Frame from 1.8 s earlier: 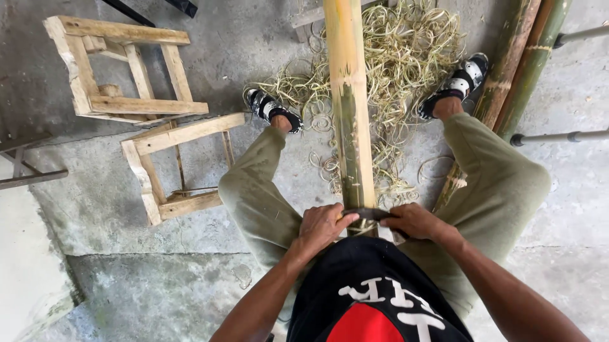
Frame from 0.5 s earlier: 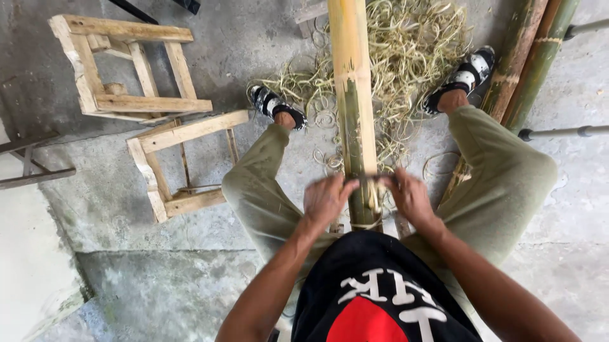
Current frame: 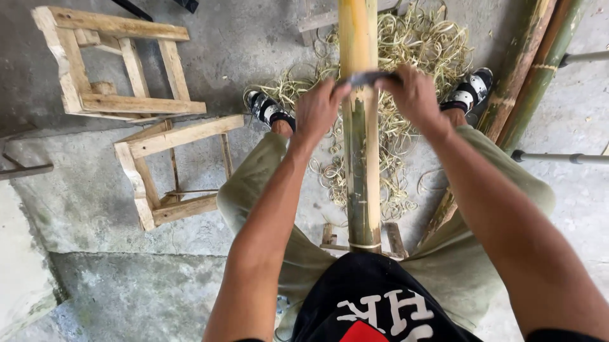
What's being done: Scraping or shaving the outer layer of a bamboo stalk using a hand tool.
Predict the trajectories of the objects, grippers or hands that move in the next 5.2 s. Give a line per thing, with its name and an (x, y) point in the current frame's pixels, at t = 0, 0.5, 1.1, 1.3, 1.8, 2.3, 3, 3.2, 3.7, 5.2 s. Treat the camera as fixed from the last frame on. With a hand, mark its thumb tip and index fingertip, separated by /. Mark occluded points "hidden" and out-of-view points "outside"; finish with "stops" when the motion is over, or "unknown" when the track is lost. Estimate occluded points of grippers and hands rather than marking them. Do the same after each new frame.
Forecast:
curved metal knife: (363, 79) (365, 92) (366, 216) (365, 203) (360, 56) (363, 118) (357, 158) (360, 77) (364, 97) (363, 104)
left hand: (348, 89)/(336, 100) (354, 99)/(338, 104) (356, 217)/(341, 217) (352, 204)/(335, 206) (349, 66)/(337, 75) (353, 122)/(339, 127) (344, 162)/(331, 171) (349, 83)/(335, 96) (351, 105)/(340, 113) (351, 111)/(338, 116)
right hand: (381, 84)/(392, 88) (377, 98)/(399, 95) (386, 219)/(396, 218) (386, 209)/(393, 210) (378, 61)/(394, 65) (380, 124)/(400, 125) (380, 165)/(389, 168) (380, 79)/(394, 84) (381, 101)/(397, 106) (380, 110)/(399, 113)

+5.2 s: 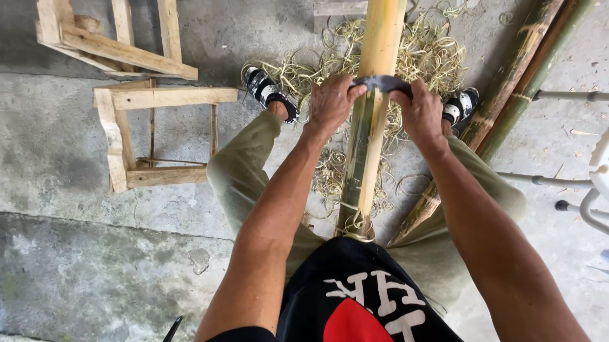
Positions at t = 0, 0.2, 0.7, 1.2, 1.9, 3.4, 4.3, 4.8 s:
curved metal knife: (377, 83) (374, 123) (360, 138) (376, 58) (344, 200) (342, 176) (290, 121) (360, 115)
partly shaved yellow bamboo pole: (378, 72) (378, 72) (378, 72) (378, 72) (378, 72) (378, 72) (370, 86) (366, 77)
left hand: (365, 88)/(349, 91) (360, 127)/(345, 129) (348, 141)/(331, 148) (365, 63)/(350, 70) (335, 191)/(320, 190) (319, 184)/(308, 190) (280, 149)/(288, 161) (339, 122)/(324, 131)
right hand: (393, 92)/(409, 98) (388, 133)/(405, 142) (378, 148)/(389, 155) (393, 66)/(412, 69) (363, 210)/(378, 214) (390, 195)/(390, 201) (340, 180)/(355, 167) (397, 116)/(410, 104)

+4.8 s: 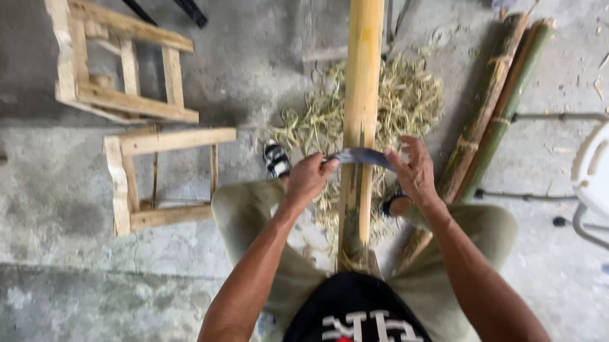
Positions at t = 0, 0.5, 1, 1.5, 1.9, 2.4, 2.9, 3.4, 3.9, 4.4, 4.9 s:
curved metal knife: (354, 155) (368, 81) (365, 156) (353, 195) (360, 82) (358, 139) (349, 234) (361, 87) (356, 141) (344, 242) (357, 89)
left hand: (335, 162)/(322, 170) (357, 85)/(342, 91) (352, 162)/(338, 165) (342, 196)/(330, 201) (350, 88)/(334, 93) (347, 145)/(333, 146) (341, 234)/(327, 233) (348, 97)/(336, 102) (347, 148)/(334, 151) (335, 241)/(320, 240) (345, 97)/(333, 100)
right hand: (388, 155)/(399, 143) (384, 87)/(394, 91) (379, 163)/(391, 168) (375, 199)/(380, 202) (375, 90)/(387, 92) (373, 145)/(387, 149) (368, 243)/(381, 241) (377, 94)/(388, 97) (374, 145)/(388, 150) (364, 253)/(372, 255) (375, 95)/(387, 96)

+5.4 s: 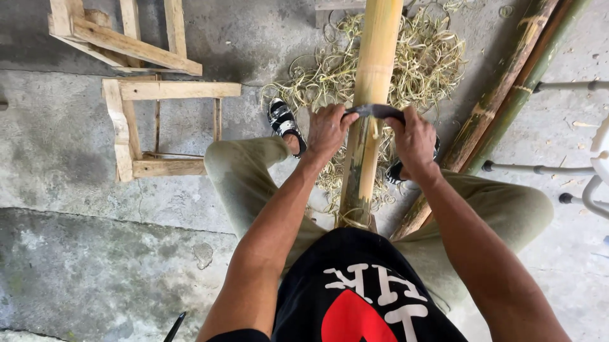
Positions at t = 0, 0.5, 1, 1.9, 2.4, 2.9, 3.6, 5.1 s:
curved metal knife: (369, 111) (354, 166) (374, 63) (366, 118) (360, 135) (360, 128) (360, 152) (287, 134)
partly shaved yellow bamboo pole: (374, 76) (374, 76) (374, 76) (374, 76) (374, 76) (374, 76) (374, 76) (380, 63)
left hand: (357, 116)/(343, 120) (342, 167)/(329, 173) (363, 68)/(348, 73) (351, 120)/(340, 129) (348, 138)/(337, 144) (348, 135)/(337, 144) (345, 156)/(333, 164) (290, 162)/(294, 176)
right hand: (390, 117)/(401, 125) (377, 177)/(381, 182) (393, 69)/(409, 73) (388, 122)/(397, 130) (382, 142)/(393, 149) (383, 136)/(390, 142) (381, 161)/(386, 166) (342, 172)/(375, 165)

